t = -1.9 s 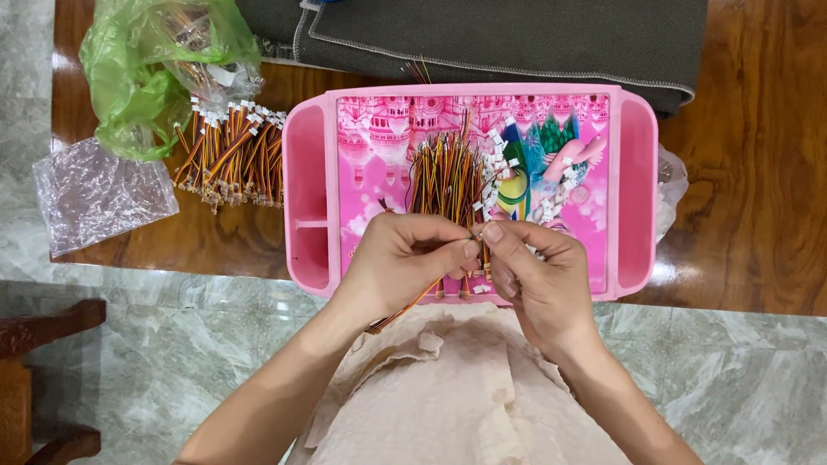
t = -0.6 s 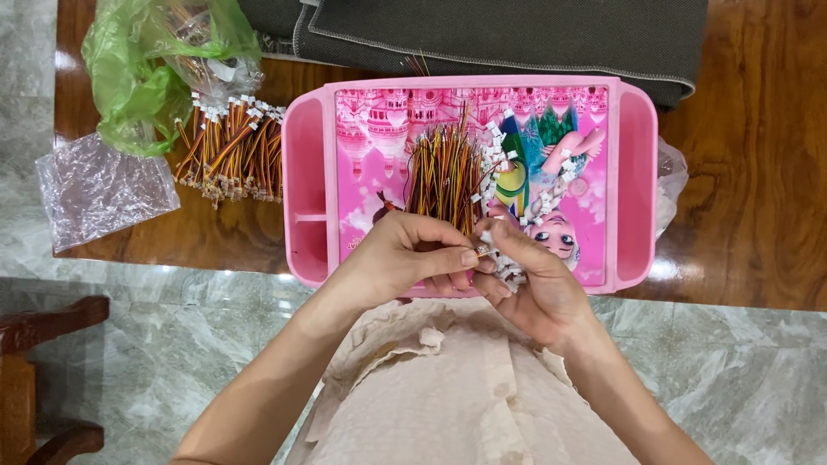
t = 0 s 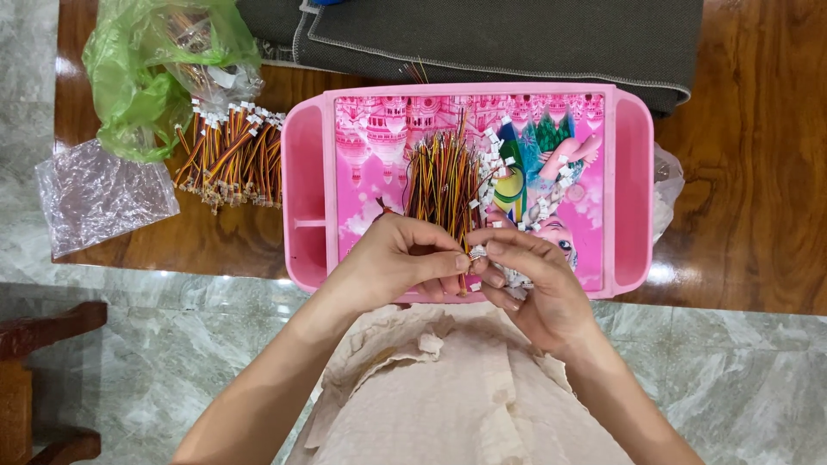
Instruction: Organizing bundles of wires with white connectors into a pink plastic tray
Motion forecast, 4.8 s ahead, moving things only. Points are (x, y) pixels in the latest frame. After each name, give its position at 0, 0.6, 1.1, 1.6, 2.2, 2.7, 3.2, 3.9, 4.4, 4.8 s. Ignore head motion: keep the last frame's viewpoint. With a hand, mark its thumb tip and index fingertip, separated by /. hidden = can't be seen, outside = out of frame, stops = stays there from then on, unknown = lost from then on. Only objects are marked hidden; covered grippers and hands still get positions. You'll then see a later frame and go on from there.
orange, red and black wire set: (465, 258) (420, 282) (464, 255) (456, 258) (387, 226) (400, 253) (389, 278) (376, 222) (426, 231) (428, 233)
orange, red and black wire set: hidden hidden hidden hidden hidden (434, 262) (426, 235) (418, 227) (439, 281) (431, 285)
handful of small white connectors: (516, 275) (517, 263) (515, 259) (501, 270) hidden hidden hidden (478, 296) (493, 286) (507, 277)
left hand: (466, 265)/(471, 268) (464, 270)/(462, 273) (460, 262)/(469, 274) (446, 264)/(455, 278) (406, 245)/(404, 238) (426, 270)/(419, 276) (416, 239)/(434, 262) (406, 175)/(414, 175) (477, 249)/(480, 245) (472, 259)/(480, 259)
right hand: (491, 246)/(474, 236) (479, 264)/(471, 245) (476, 260)/(473, 244) (462, 264)/(458, 251) (487, 243)/(481, 239) (430, 270)/(425, 279) (445, 303)/(442, 303) (439, 301)/(434, 305) (506, 214)/(495, 227) (492, 216)/(485, 215)

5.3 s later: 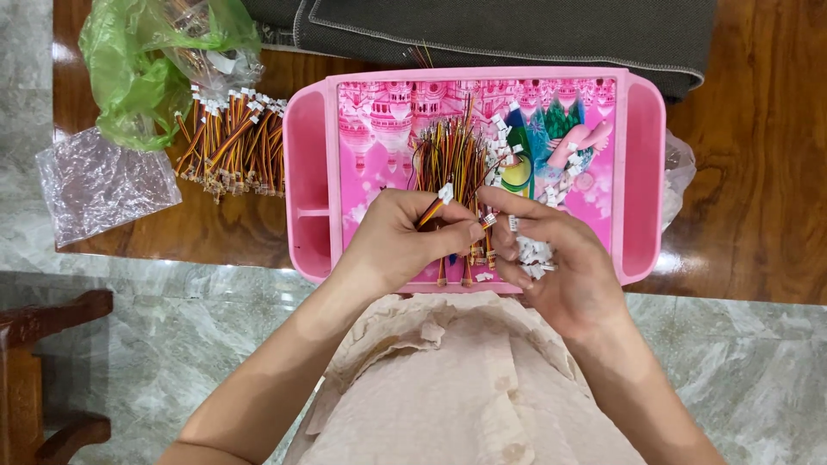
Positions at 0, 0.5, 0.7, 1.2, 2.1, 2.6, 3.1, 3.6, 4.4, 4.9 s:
orange, red and black wire set: (429, 213) (438, 216) (440, 216) (448, 217) (446, 224) (441, 223) (427, 201) (412, 229) (382, 236) (415, 217)
orange, red and black wire set: (476, 229) (482, 243) (482, 244) (477, 245) (466, 238) (461, 239) (430, 214) (410, 239) (384, 255) (419, 225)
orange, red and black wire set: hidden hidden hidden hidden hidden hidden hidden hidden (495, 258) (474, 223)
handful of small white connectors: (534, 256) (543, 244) (541, 244) (542, 247) (522, 252) (515, 252) (531, 258) hidden hidden hidden
left hand: (475, 235)/(482, 230) (476, 257)/(488, 251) (470, 256)/(482, 252) (464, 253)/(471, 247) (452, 240)/(457, 250) (446, 248)/(452, 253) (433, 218)/(434, 223) (418, 242)/(414, 245) (408, 195)/(421, 201) (475, 233)/(474, 229)
right hand: (525, 232)/(486, 195) (502, 243)/(489, 222) (502, 246)/(493, 227) (500, 248)/(492, 229) (480, 243)/(477, 229) (473, 244)/(469, 230) (515, 203)/(501, 226) (433, 252)/(435, 263) (513, 311)/(498, 331) (464, 269)/(467, 285)

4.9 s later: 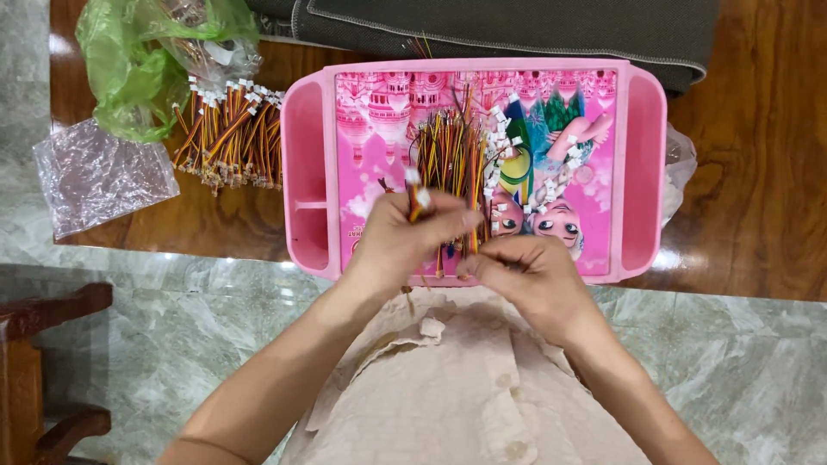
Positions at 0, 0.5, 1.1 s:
orange, red and black wire set: (413, 207) (439, 193) (436, 187)
orange, red and black wire set: (417, 214) (439, 206) (436, 201)
orange, red and black wire set: (473, 213) (444, 268) (450, 244)
left hand: (475, 222)/(474, 219) (495, 224)/(499, 214) (486, 226)/(492, 223)
right hand: (463, 259)/(466, 275) (528, 202)/(515, 226) (536, 208)/(491, 187)

